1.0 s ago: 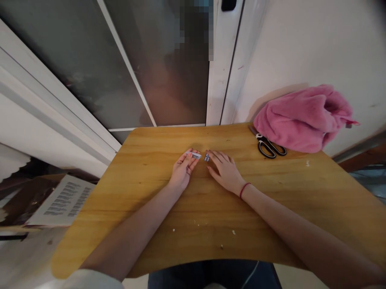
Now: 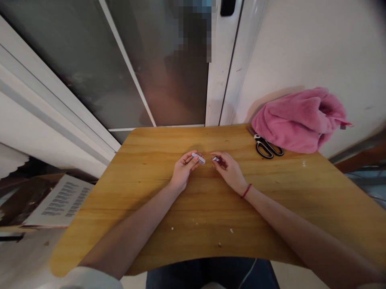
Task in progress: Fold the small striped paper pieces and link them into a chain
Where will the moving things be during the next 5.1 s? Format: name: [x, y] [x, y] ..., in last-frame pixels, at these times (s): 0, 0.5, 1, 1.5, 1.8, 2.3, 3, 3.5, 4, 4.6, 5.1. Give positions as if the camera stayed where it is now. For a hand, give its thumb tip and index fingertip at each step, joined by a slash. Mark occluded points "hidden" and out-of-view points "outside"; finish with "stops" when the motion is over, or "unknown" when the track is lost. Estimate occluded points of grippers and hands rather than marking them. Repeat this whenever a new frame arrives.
folded striped paper chain: [198, 157] [203, 162] [207, 165] [210, 172] [209, 168] [201, 164] [202, 162] [202, 161] [204, 163] [205, 167] [205, 170]
small striped paper piece: [215, 160] [212, 165] [211, 173] [212, 182] [211, 180] [210, 175] [208, 169] [208, 166] [208, 165] stops
left hand: [198, 157]/[197, 152] [203, 162]/[203, 155] [209, 169]/[211, 161] [212, 178]/[216, 169] [210, 173]/[214, 165] [207, 165]/[203, 158] [206, 165]/[204, 155] [207, 165]/[206, 153] [206, 166]/[206, 152] [204, 163]/[207, 153] [205, 163]/[207, 156]
right hand: [215, 162]/[210, 155] [214, 161]/[207, 158] [209, 170]/[213, 162] [211, 179]/[211, 167] [209, 175]/[210, 165] [208, 171]/[206, 163] [210, 168]/[206, 164] [209, 171]/[207, 164] [213, 169]/[208, 162] [212, 167]/[209, 162] [214, 165]/[211, 165]

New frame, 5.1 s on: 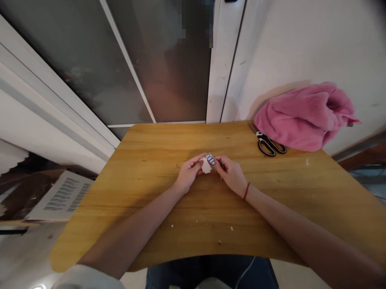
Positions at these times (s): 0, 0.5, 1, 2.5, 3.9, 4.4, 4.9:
folded striped paper chain: [206, 167] [204, 165] [201, 160] hidden hidden hidden hidden
small striped paper piece: [210, 160] [205, 160] [205, 162] [207, 164] [206, 165] [204, 165] [202, 165]
left hand: [206, 161]/[207, 153] [202, 161]/[206, 153] [203, 161]/[205, 150] [205, 166]/[207, 164] [205, 167]/[209, 164] [203, 167]/[208, 162] [204, 167]/[207, 161]
right hand: [215, 162]/[212, 163] [211, 167]/[208, 166] [208, 169]/[205, 160] [213, 166]/[208, 161] [211, 166]/[206, 160] [211, 162]/[206, 162] [205, 162]/[204, 163]

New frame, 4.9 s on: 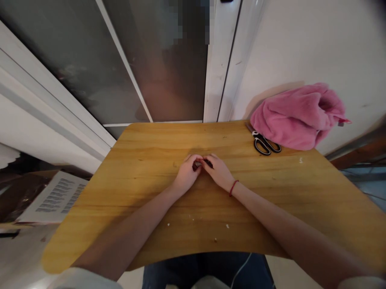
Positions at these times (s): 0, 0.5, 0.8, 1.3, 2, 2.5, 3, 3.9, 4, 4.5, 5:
folded striped paper chain: hidden hidden hidden [199, 160] [196, 156] [197, 157] [195, 155] [194, 154] [194, 153] [198, 157] [197, 155]
small striped paper piece: [198, 164] [200, 163] [203, 161] [205, 160] [205, 158] [206, 158] [206, 156] [204, 155] [206, 153] [207, 158] [205, 158]
left hand: [200, 166]/[203, 160] [201, 165]/[203, 162] [203, 163]/[201, 158] [206, 165]/[208, 157] [200, 157]/[202, 153] [201, 158]/[203, 153] [198, 156]/[200, 151] [196, 154]/[199, 150] [194, 153]/[196, 149] [202, 159]/[205, 154] [200, 157]/[203, 153]
right hand: [202, 161]/[201, 162] [204, 162]/[202, 161] [206, 164]/[204, 161] [208, 164]/[205, 158] [204, 163]/[206, 159] [205, 163]/[207, 158] [207, 161]/[210, 157] [211, 158]/[208, 155] [214, 156]/[210, 152] [208, 161]/[205, 157] [208, 161]/[204, 154]

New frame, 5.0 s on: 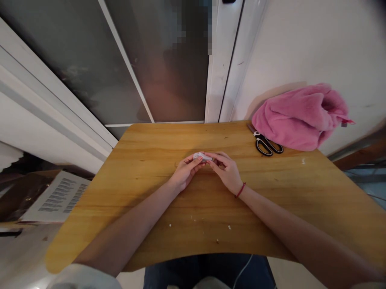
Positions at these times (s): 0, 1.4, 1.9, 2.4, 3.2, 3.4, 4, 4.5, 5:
small striped paper piece: [206, 158] [210, 152] [208, 158] [206, 160] [204, 162] [214, 153] [210, 160] [205, 159] [206, 159]
left hand: [201, 158]/[205, 154] [202, 158]/[204, 154] [204, 161]/[206, 156] [203, 160]/[204, 153] [193, 152]/[195, 148] [201, 158]/[202, 153] [210, 166]/[211, 161] [202, 159]/[204, 154] [203, 160]/[205, 155]
right hand: [210, 162]/[205, 154] [216, 156]/[211, 150] [211, 160]/[206, 154] [211, 162]/[203, 156] [210, 159]/[208, 160] [218, 153]/[215, 153] [209, 163]/[206, 161] [207, 163]/[206, 155] [207, 165]/[206, 161]

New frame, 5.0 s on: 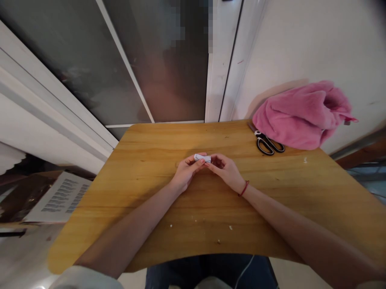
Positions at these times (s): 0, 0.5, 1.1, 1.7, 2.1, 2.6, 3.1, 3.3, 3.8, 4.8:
folded striped paper chain: [198, 157] [198, 156] [196, 155] [196, 155] [193, 153] [193, 151] [200, 157] stops
left hand: [204, 160]/[205, 155] [202, 158]/[204, 154] [200, 157]/[202, 153] [200, 157]/[202, 153] [194, 153]/[196, 149] [192, 152]/[193, 148] [201, 158]/[203, 154] [205, 162]/[207, 156] [204, 160]/[206, 154] [200, 157]/[202, 152]
right hand: [207, 165]/[207, 161] [209, 164]/[210, 160] [209, 163]/[208, 155] [209, 162]/[208, 156] [212, 160]/[209, 155] [215, 157]/[211, 152] [216, 157]/[213, 151] [213, 161]/[209, 154] [211, 163]/[205, 156] [210, 161]/[208, 159]

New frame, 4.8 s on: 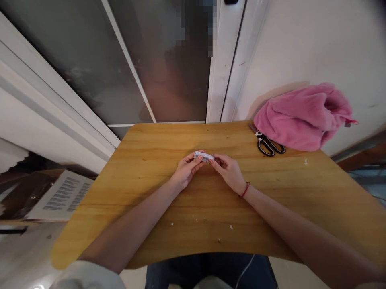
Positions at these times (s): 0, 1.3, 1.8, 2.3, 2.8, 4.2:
right hand: [211, 161]/[209, 158] [216, 158]/[214, 155] [221, 156]/[219, 152] [213, 162]/[210, 159] [212, 162]/[209, 156] [219, 158]/[216, 153]

